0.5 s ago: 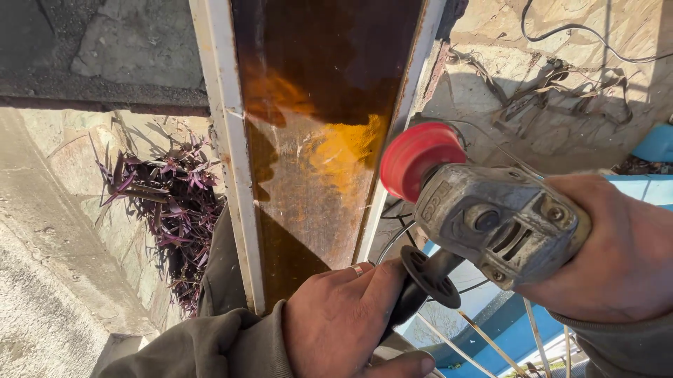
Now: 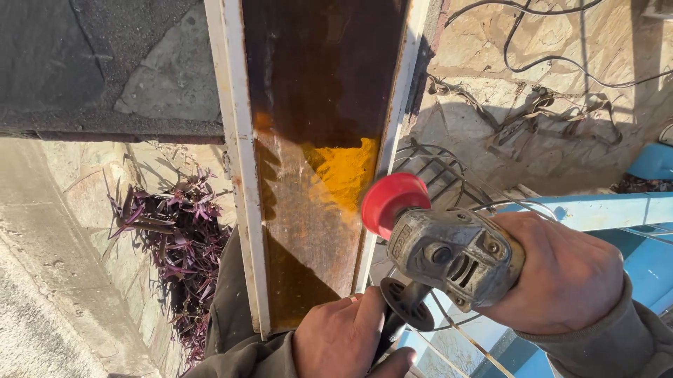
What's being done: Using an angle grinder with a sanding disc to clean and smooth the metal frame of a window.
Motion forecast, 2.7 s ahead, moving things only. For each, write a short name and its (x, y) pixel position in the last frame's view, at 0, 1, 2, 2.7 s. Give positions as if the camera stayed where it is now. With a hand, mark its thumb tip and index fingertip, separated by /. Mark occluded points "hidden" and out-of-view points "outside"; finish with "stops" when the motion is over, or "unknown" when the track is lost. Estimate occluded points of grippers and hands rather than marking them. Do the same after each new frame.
angle grinder with red cup brush: (444, 250) (473, 247) (448, 264) (439, 265)
left hand: (403, 356)/(386, 307) (416, 365)/(379, 307) (382, 345)/(371, 309) (385, 337)/(367, 306)
right hand: (451, 276)/(492, 226) (465, 292)/(522, 232) (453, 302)/(500, 239) (445, 299)/(485, 244)

